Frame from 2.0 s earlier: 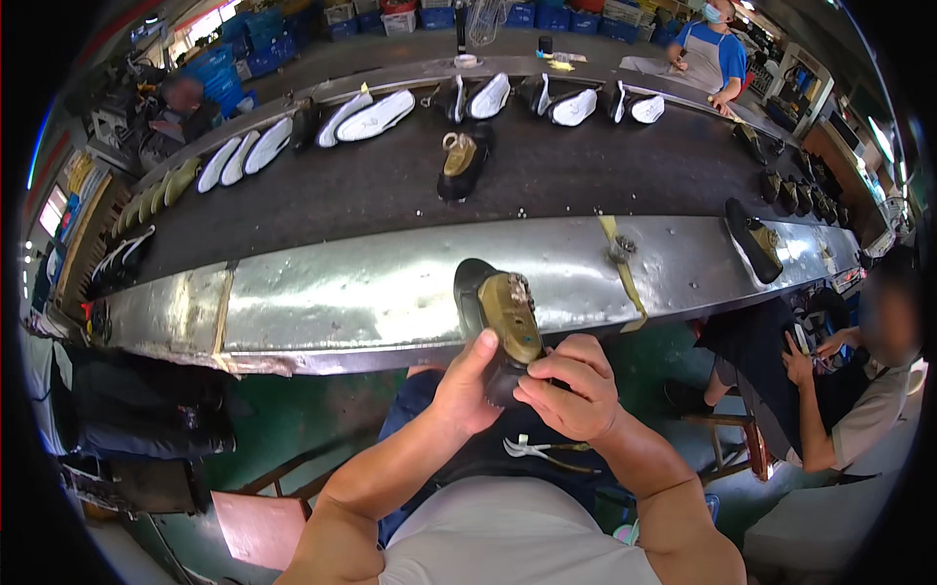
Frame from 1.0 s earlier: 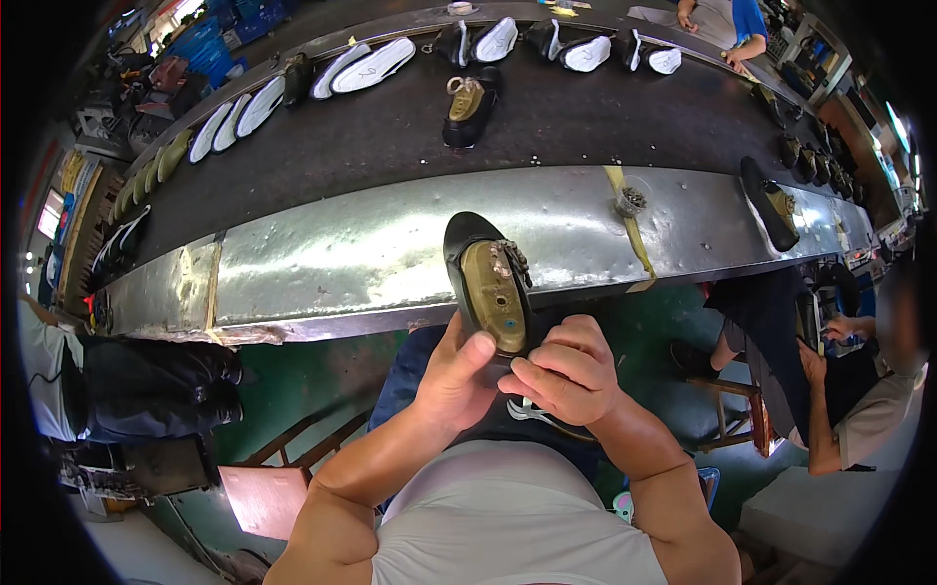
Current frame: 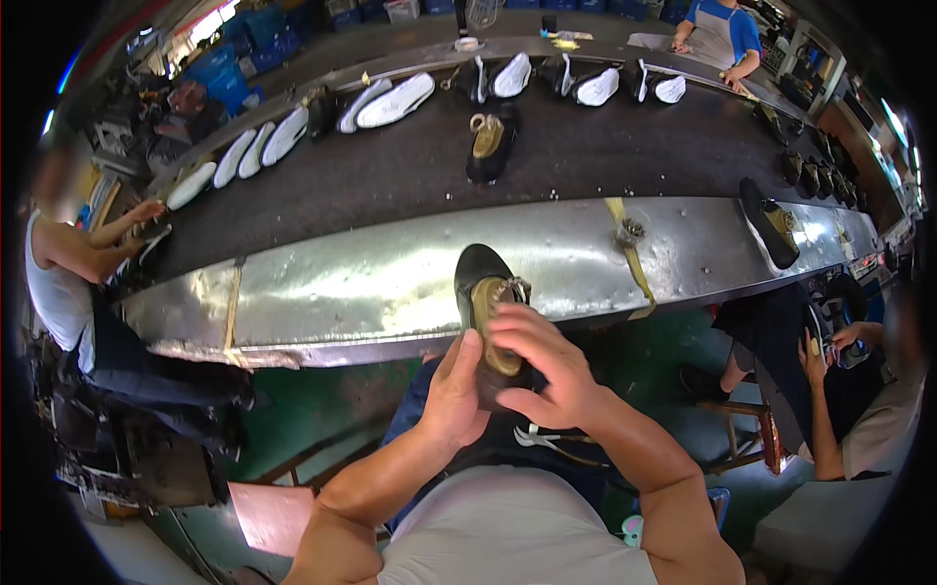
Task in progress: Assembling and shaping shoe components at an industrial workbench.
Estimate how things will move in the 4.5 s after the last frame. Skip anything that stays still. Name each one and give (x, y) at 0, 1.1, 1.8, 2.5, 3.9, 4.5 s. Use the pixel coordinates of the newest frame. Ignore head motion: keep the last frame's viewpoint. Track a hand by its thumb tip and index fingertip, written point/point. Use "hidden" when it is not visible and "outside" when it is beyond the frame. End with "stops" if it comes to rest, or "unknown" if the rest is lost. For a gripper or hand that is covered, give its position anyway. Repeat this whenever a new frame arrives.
black shoe on a last with white insole: (490, 314) (567, 152) stops
black shoe on a last with white insole: (509, 76) (522, 73) (345, 225) (320, 298) (451, 502) (456, 497)
black shoe on a last with white insole: (470, 80) (481, 68) (304, 214) (269, 296) stops
metal lasting pliers: (550, 440) (550, 440) (550, 440) (539, 506) (494, 478) (497, 478)
left hand: (467, 330)/(501, 318) (510, 85)/(479, 90) (283, 254)/(277, 273) (350, 235)/(330, 222) (464, 443)/(460, 408) (463, 436)/(463, 406)
right hand: (497, 394)/(496, 338) (657, 198)/(664, 193) (664, 193)/(672, 188) (551, 518)/(564, 491) (509, 480)/(509, 474) (529, 492)/(530, 476)

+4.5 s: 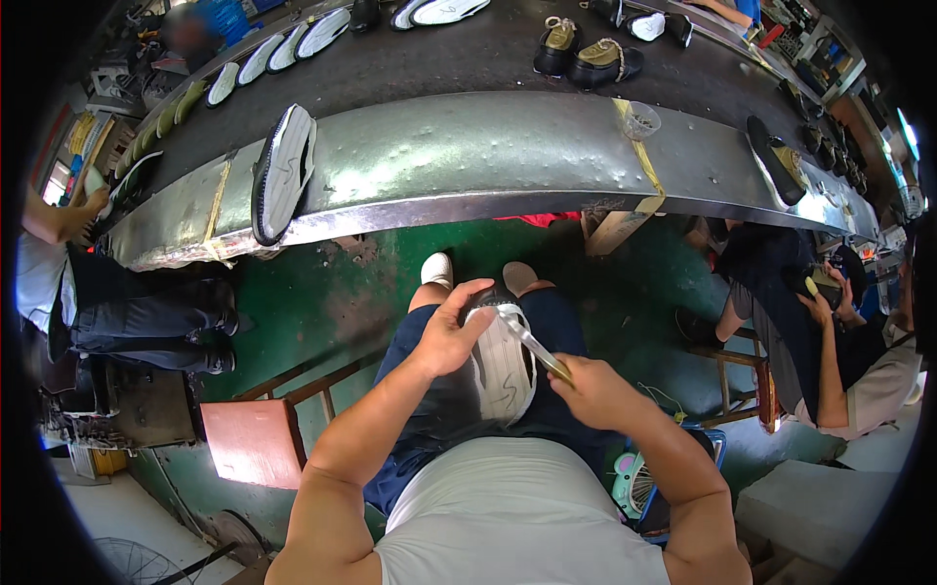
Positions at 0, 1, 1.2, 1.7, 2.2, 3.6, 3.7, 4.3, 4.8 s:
black shoe on a last with white insole: (501, 361) (515, 354) (521, 355) (540, 350) (534, 347) (535, 344) (531, 349) (523, 320) (517, 355)
metal lasting pliers: (539, 351) (552, 296) (559, 351) (581, 388) (536, 390) (554, 333) (558, 336) (597, 373) (564, 375)
left hand: (492, 316)/(493, 282) (499, 361)/(483, 325) (494, 360)/(496, 330) (519, 404)/(499, 341) (489, 343)/(495, 336) (512, 380)/(513, 340) (506, 389)/(489, 349) (525, 340)/(509, 284) (507, 356)/(504, 344)
right hand: (559, 387)/(559, 370) (542, 321)/(544, 321) (534, 372)/(549, 363) (593, 414)/(595, 399) (551, 415)/(556, 402) (559, 353)/(569, 350) (562, 356)/(570, 353) (583, 401)/(584, 388) (577, 407)/(572, 386)

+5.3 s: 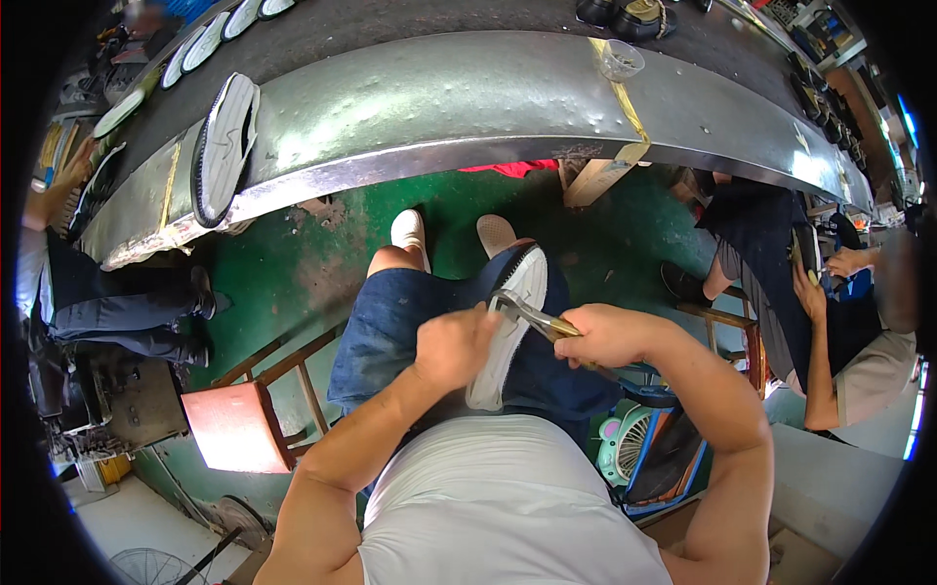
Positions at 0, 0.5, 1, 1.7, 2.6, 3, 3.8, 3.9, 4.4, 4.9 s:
black shoe on a last with white insole: (505, 325) (482, 318) (490, 319) (496, 326) (485, 322) (495, 322) (492, 323) (496, 319) (460, 302) (369, 24)
metal lasting pliers: (539, 320) (505, 326) (513, 333) (526, 283) (502, 353) (512, 371) (532, 376) (528, 336) (553, 334) (542, 322)
left hand: (493, 315)/(484, 318) (469, 284)/(482, 278) (487, 291)/(488, 281) (508, 292)/(502, 291) (486, 299)/(478, 290) (497, 325)/(490, 290) (485, 360)/(458, 312) (490, 362)/(461, 309) (464, 260)/(465, 267) outside
right hand: (553, 347)/(561, 353) (509, 353)/(518, 352) (506, 356)/(507, 368) (542, 301)/(556, 325) (521, 368)/(525, 360) (535, 394)/(539, 371) (553, 398)/(559, 391) (528, 372)/(538, 369) (555, 346)/(545, 356) (551, 333)/(535, 352)

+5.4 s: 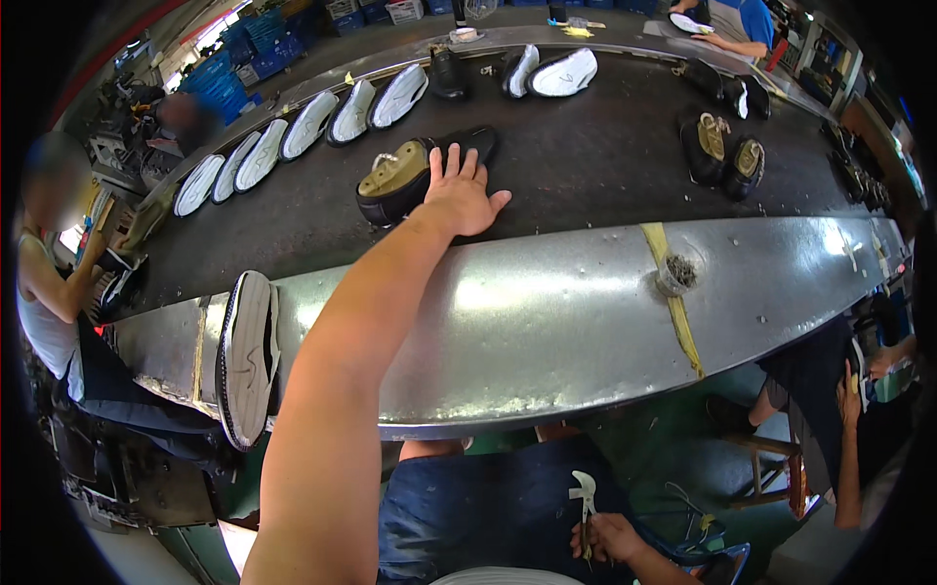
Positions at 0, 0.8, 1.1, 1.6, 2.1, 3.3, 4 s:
black shoe on a last with white insole: (422, 175) (423, 234) stops
black shoe on a last with white insole: (247, 357) (301, 442) (482, 547) (494, 559) (505, 557) (497, 550) outside
metal lasting pliers: (586, 505) (581, 513) (574, 532) (545, 554) outside (538, 535) (527, 567)
left hand: (494, 194)/(476, 170) (289, 380)/(309, 342) (485, 531)/(478, 484) (489, 535)/(493, 496) (506, 539)/(502, 497) (500, 523)/(503, 486) outside
right hand: (597, 512)/(576, 530) (590, 519)/(570, 534) (571, 563)/(564, 549) (544, 580)/(543, 566) outside (558, 563)/(563, 545) outside/(506, 574)

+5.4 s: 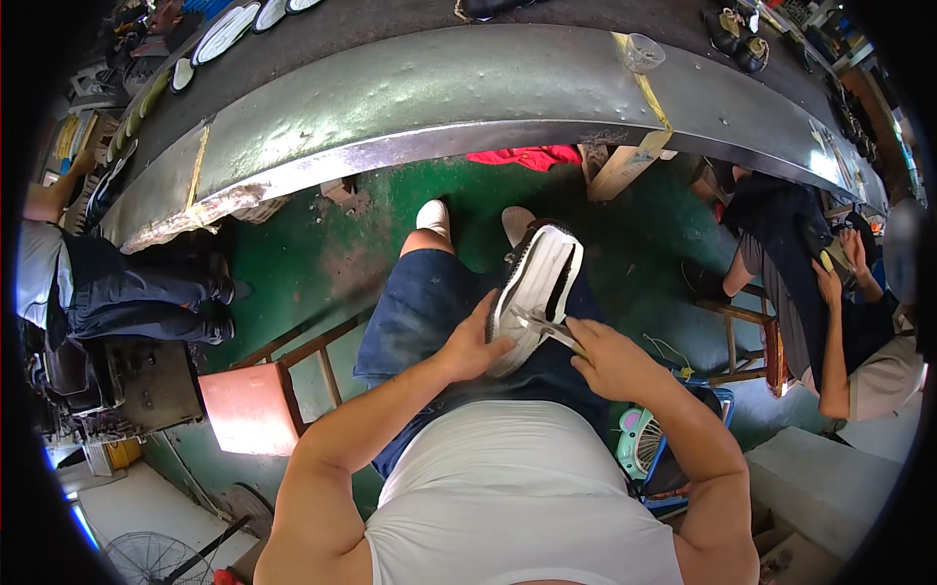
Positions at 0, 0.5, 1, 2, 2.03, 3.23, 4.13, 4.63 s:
black shoe on a last with white insole: (533, 297) (521, 294) (526, 292) (524, 266) (520, 266) (504, 320) (518, 316) (521, 312)
metal lasting pliers: (556, 332) (521, 337) (553, 297) (610, 297) (610, 297) (529, 309) (552, 278) (535, 344)
left hand: (512, 344)/(495, 292) (474, 283)/(490, 283) (508, 306)/(512, 269) (494, 294)/(478, 220) (502, 281)/(478, 205) (477, 281)/(493, 278) (534, 294)/(509, 274) (538, 288)/(515, 277)
right hand: (576, 357)/(571, 322) (536, 364)/(542, 351) (566, 319)/(571, 309) (592, 324)/(592, 318) (594, 323)/(594, 319) (540, 334)/(554, 334) (563, 296)/(579, 306) (567, 365)/(570, 346)

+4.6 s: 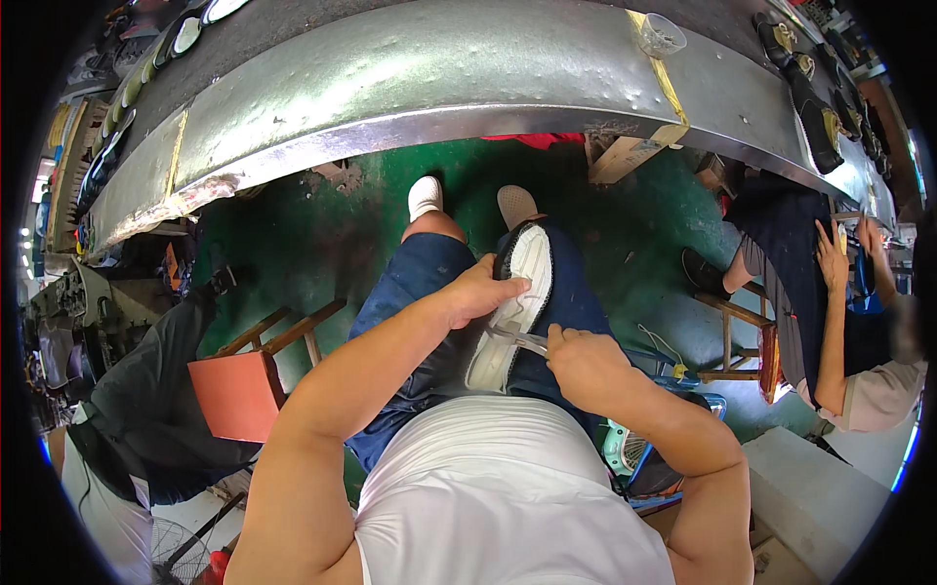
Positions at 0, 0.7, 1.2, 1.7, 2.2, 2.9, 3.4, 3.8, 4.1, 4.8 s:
black shoe on a last with white insole: (511, 304) (517, 305) (512, 301) (452, 255) outside outside stops
metal lasting pliers: (524, 341) (530, 376) (551, 362) (662, 199) (712, 77) (715, 89) (714, 95) (711, 86) (706, 72) (537, 305)
black shoe on a last with white insole: outside outside outside outside outside outside outside outside (284, 69) (301, 140)
black shoe on a last with white insole: outside outside outside outside outside outside outside outside (243, 54) (221, 99)
left hand: (530, 283)/(507, 265) (521, 310)/(501, 262) (502, 343)/(475, 283) (422, 305)/(421, 238) outside outside outside outside/(353, 1) (238, 145)/(228, 139) (345, 76)/(333, 39)
right hand: (557, 365)/(560, 345) (562, 391)/(565, 382) (565, 391)/(578, 387) (661, 243)/(672, 225) (717, 93)/(735, 90) (720, 104)/(737, 100) (715, 110)/(734, 102) (713, 100)/(731, 97) (711, 92)/(729, 84) (522, 353)/(523, 330)

